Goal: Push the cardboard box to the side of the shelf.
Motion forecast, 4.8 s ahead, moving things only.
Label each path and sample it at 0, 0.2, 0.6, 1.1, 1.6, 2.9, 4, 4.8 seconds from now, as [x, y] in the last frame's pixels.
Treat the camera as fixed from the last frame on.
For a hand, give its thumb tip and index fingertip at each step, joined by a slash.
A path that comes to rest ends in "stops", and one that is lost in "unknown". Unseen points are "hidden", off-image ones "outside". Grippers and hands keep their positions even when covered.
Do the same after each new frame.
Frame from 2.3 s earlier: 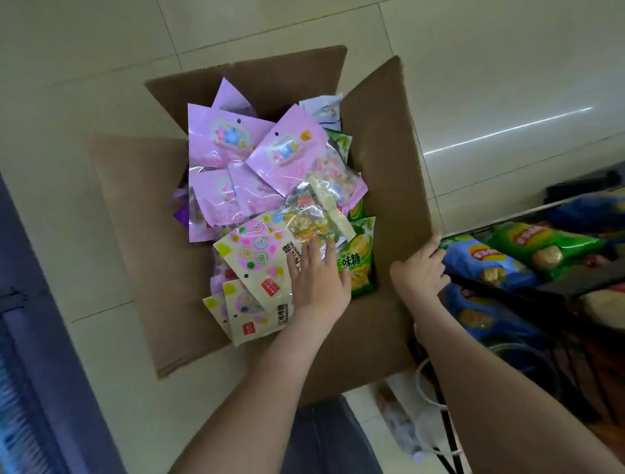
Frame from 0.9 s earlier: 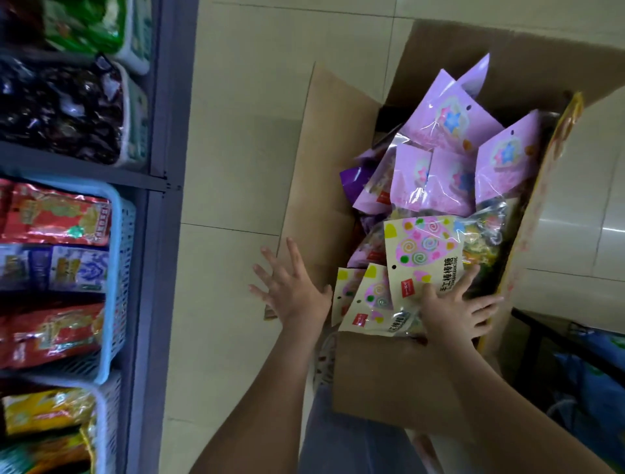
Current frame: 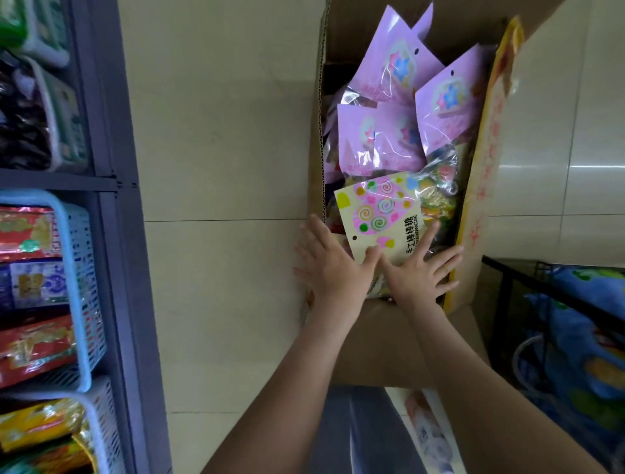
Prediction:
open cardboard box: [395, 191] [404, 192] [403, 196] [407, 171] [489, 95] outside outside outside
left hand: [379, 246]/[311, 217] [385, 253]/[316, 218] [342, 247]/[320, 207] [342, 224]/[344, 184] [437, 126]/[411, 61] outside outside outside
right hand: [370, 246]/[436, 223] [372, 248]/[441, 223] [379, 245]/[465, 229] [378, 229]/[465, 220] [430, 130]/[511, 155] outside outside outside

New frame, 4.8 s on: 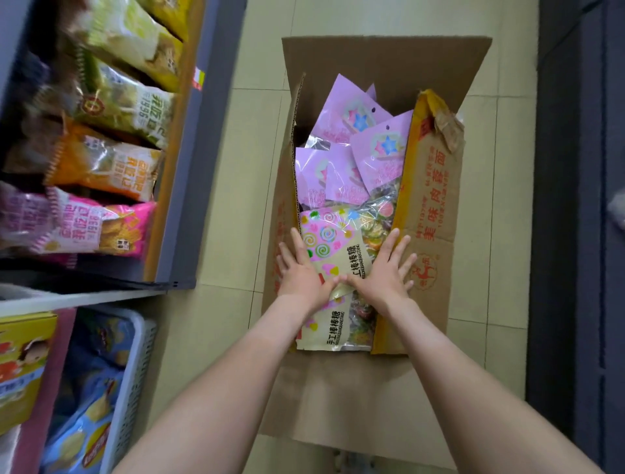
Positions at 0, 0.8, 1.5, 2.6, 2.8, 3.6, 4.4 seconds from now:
open cardboard box: [359, 239] [408, 102] [433, 18] hidden hidden hidden outside
cream lollipop bag: [347, 239] [347, 239] [347, 239] [347, 239] [347, 239] [347, 239] [393, 136]
left hand: [345, 272]/[286, 230] [397, 121]/[346, 83] [427, 39]/[394, 25] unknown
right hand: [336, 274]/[396, 230] [400, 124]/[457, 75] [488, 35]/outside unknown

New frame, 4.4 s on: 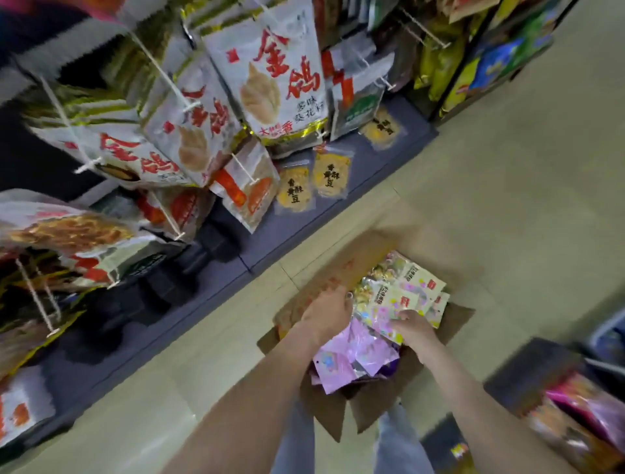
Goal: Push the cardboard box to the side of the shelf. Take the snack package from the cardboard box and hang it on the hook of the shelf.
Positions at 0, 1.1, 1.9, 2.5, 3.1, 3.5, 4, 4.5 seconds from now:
open cardboard box: [366, 323] [380, 327] [391, 307] stops
cream lollipop bag: [383, 305] [387, 300] [389, 139] outside outside outside hidden hidden
left hand: [346, 298]/[345, 293] [393, 306]/[408, 277] unknown
right hand: [391, 326]/[398, 320] [413, 323]/[414, 330] unknown

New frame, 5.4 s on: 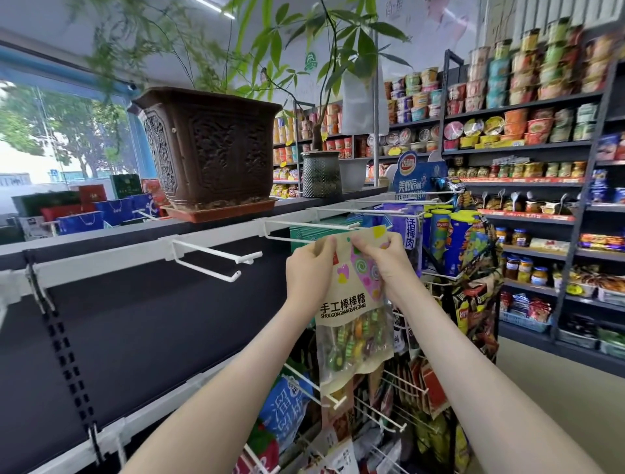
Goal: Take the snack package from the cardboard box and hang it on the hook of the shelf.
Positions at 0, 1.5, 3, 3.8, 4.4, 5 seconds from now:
cream lollipop bag: [352, 308] [313, 299] hidden hidden [293, 343] [293, 343]
cream lollipop bag: outside outside outside outside outside [375, 429]
left hand: [329, 236]/[341, 254] [298, 245]/[302, 256] outside outside outside [371, 334]/[364, 355]
right hand: [349, 237]/[370, 236] [313, 239]/[340, 229] outside outside outside [369, 331]/[368, 325]

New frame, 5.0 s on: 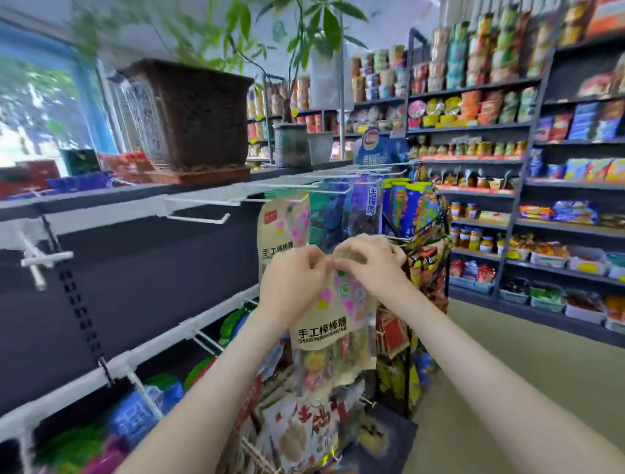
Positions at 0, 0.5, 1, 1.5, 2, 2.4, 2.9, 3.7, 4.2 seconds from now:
cream lollipop bag: [332, 327] [300, 258] [292, 234] [281, 243] [267, 227] [263, 247] stops
left hand: [328, 255]/[323, 270] [298, 195]/[301, 203] [296, 187]/[298, 198] [285, 192]/[285, 196] [272, 212]/[275, 204] [374, 306]/[380, 289] outside outside outside
right hand: [327, 256]/[327, 253] [310, 201]/[333, 187] [311, 193]/[334, 182] [296, 198]/[320, 184] [279, 221]/[289, 205] [372, 310]/[373, 298] outside outside outside

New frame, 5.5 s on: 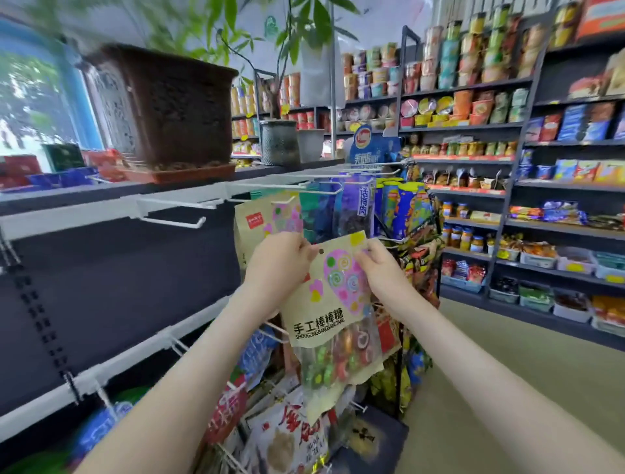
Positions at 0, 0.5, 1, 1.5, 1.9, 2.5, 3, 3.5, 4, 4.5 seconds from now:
cream lollipop bag: [332, 318] [297, 262] [300, 255] [280, 254] [269, 249] stops
pink star candy bag: outside outside outside outside outside outside outside outside outside [398, 396]
left hand: [313, 242]/[302, 263] [278, 187]/[271, 198] [282, 185]/[278, 196] [256, 216]/[258, 210] [327, 291]/[326, 279] outside outside outside outside [382, 360]/[372, 385]
right hand: [354, 251]/[351, 257] [297, 216]/[300, 191] [297, 212]/[301, 188] [273, 234]/[284, 201] [332, 286]/[331, 265] outside outside outside outside [423, 347]/[430, 351]

